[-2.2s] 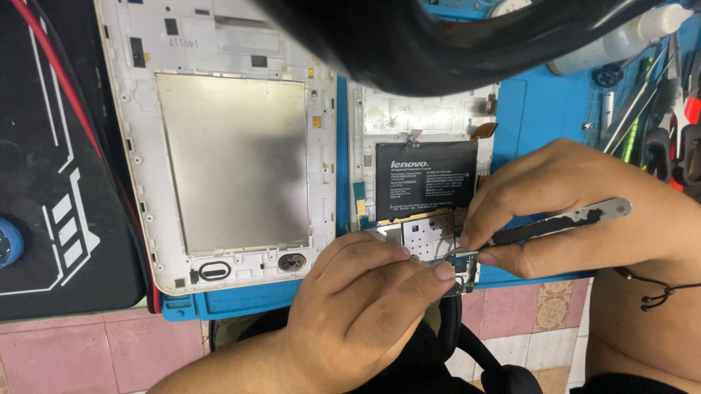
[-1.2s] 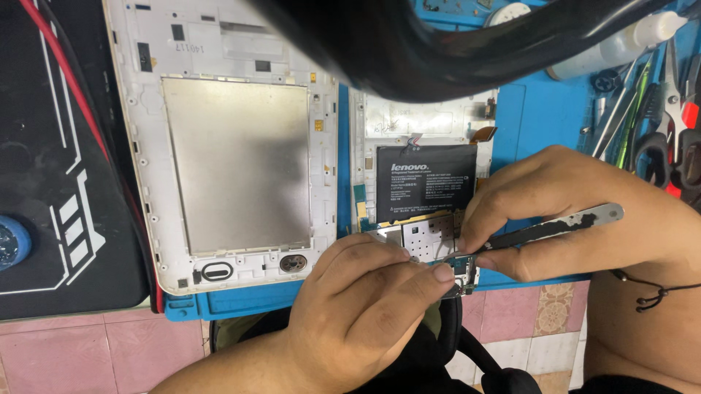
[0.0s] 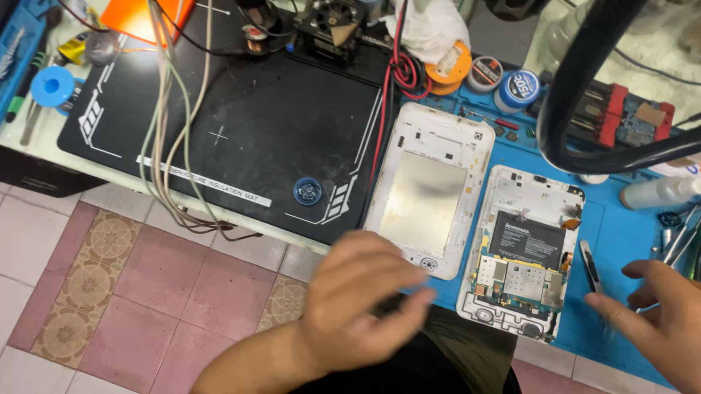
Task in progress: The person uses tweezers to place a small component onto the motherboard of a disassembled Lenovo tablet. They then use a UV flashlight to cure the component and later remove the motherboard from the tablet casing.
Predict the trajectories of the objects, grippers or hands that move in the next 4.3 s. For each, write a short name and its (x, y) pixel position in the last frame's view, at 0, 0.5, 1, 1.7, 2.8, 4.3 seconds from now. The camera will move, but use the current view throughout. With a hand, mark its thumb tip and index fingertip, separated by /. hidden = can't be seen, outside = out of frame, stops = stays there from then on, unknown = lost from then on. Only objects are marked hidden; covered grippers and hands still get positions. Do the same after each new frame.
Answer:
left hand: (422, 291)/(416, 275) (286, 139)/(266, 122) (294, 143)/(278, 149) (303, 145)/(288, 148) unknown
right hand: (585, 298)/(623, 276) (332, 151)/(339, 137) (308, 44)/(331, 45) outside outside (411, 117)/(408, 90)

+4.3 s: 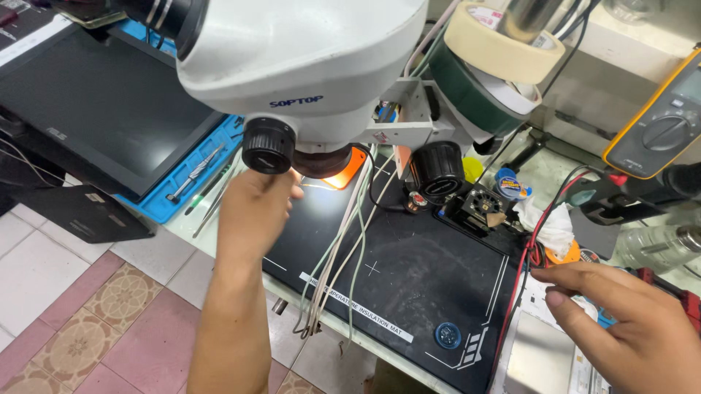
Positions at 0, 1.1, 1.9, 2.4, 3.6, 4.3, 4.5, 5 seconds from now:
grey corded UV flashlight: hidden hidden hidden (321, 191) (383, 200) (388, 201) (387, 207) outside
bunch of pale cables: (345, 230) (345, 230) (345, 230) (345, 230) (361, 208) (350, 202) (341, 201) (373, 260)
left hand: (290, 172)/(294, 183) (430, 47)/(434, 30) (399, 142)/(388, 117) (347, 184)/(331, 160) (399, 213)/(364, 166) (380, 191)/(355, 157) (373, 195)/(355, 165) (424, 339)/(401, 279)
right hand: (554, 304)/(548, 279) outside outside outside (420, 209)/(417, 201) (367, 199)/(394, 191) (372, 212)/(393, 198) outside

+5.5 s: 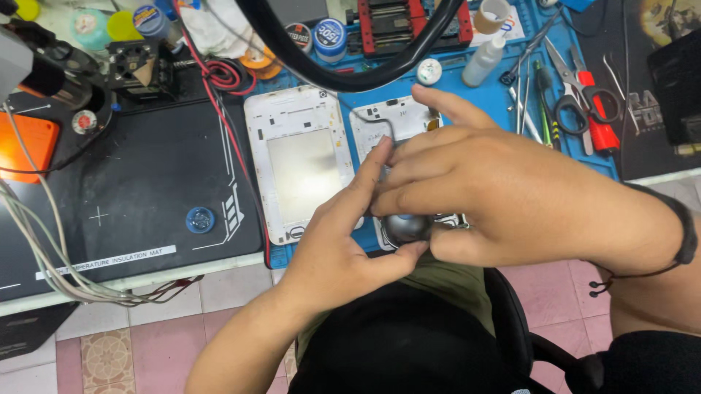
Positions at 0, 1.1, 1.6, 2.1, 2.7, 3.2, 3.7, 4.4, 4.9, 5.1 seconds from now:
grey corded UV flashlight: (406, 224) (452, 204) (450, 204) (445, 204) (449, 199) stops
left hand: (415, 252)/(381, 137) (455, 224)/(456, 201) (452, 226)/(454, 205) (452, 227)/(450, 199) (417, 326)/(379, 270) (358, 291)/(307, 268) (361, 276)/(329, 263) (362, 280)/(333, 264) (362, 280)/(328, 261) (362, 280)/(326, 262)
right hand: (437, 237)/(392, 212) (513, 172)/(521, 173) (514, 176)/(524, 178) (518, 177)/(526, 180) (522, 176)/(531, 176) (527, 175)/(535, 175) (524, 182)/(535, 176) stops

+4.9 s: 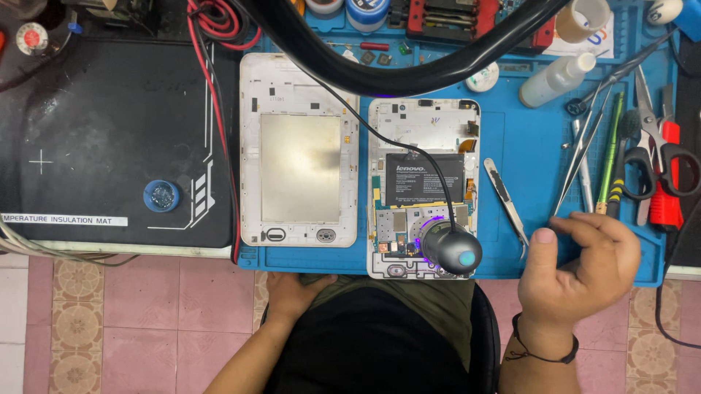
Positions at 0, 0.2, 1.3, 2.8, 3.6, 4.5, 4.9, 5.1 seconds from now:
right hand: (542, 232)/(555, 229) (539, 232)/(553, 228) (542, 233)/(551, 229) (543, 233)/(551, 227) (541, 234)/(549, 230) (541, 229)/(548, 228) (517, 213)/(528, 196) (502, 210)/(511, 186)

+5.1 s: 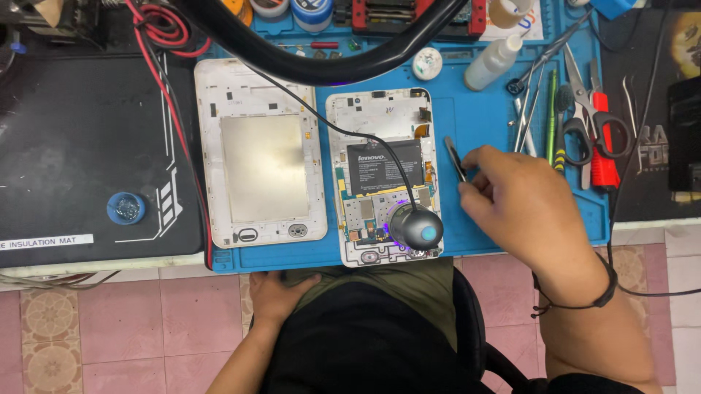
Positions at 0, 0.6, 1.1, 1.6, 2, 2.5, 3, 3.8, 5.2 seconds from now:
curved metal tweezers: (461, 173) (457, 85) (458, 102) stops
right hand: (462, 186)/(467, 163) (452, 103)/(463, 94) (486, 189)/(499, 167) (397, 249)/(444, 228) (397, 246)/(440, 231) (399, 245)/(436, 229) (402, 247)/(441, 230) (403, 244)/(446, 230) (404, 244)/(448, 229)

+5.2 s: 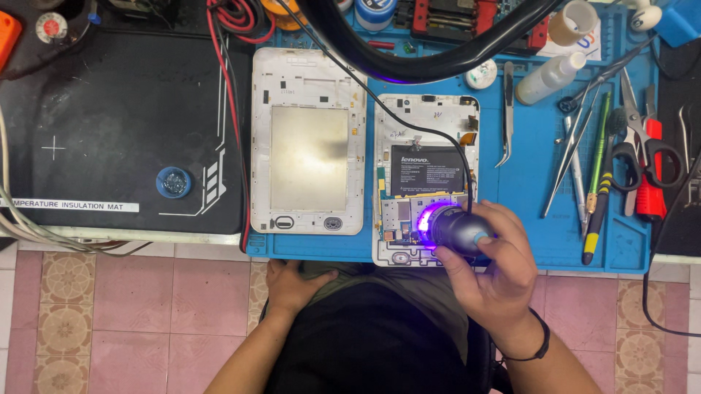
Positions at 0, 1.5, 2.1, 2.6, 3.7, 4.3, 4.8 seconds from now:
tablet motherboard with metal shields: (419, 217) (419, 217) (419, 217) (419, 217) (419, 217) (426, 224) (442, 224)
left hand: (341, 272)/(305, 242) (342, 272)/(304, 244) (342, 274)/(304, 236) (347, 365)/(341, 296) unknown
right hand: (434, 250)/(486, 240) (435, 247)/(486, 238) (447, 249)/(514, 233) (427, 265)/(522, 205) (462, 253)/(461, 195) (458, 256)/(458, 203) (455, 257)/(462, 216)

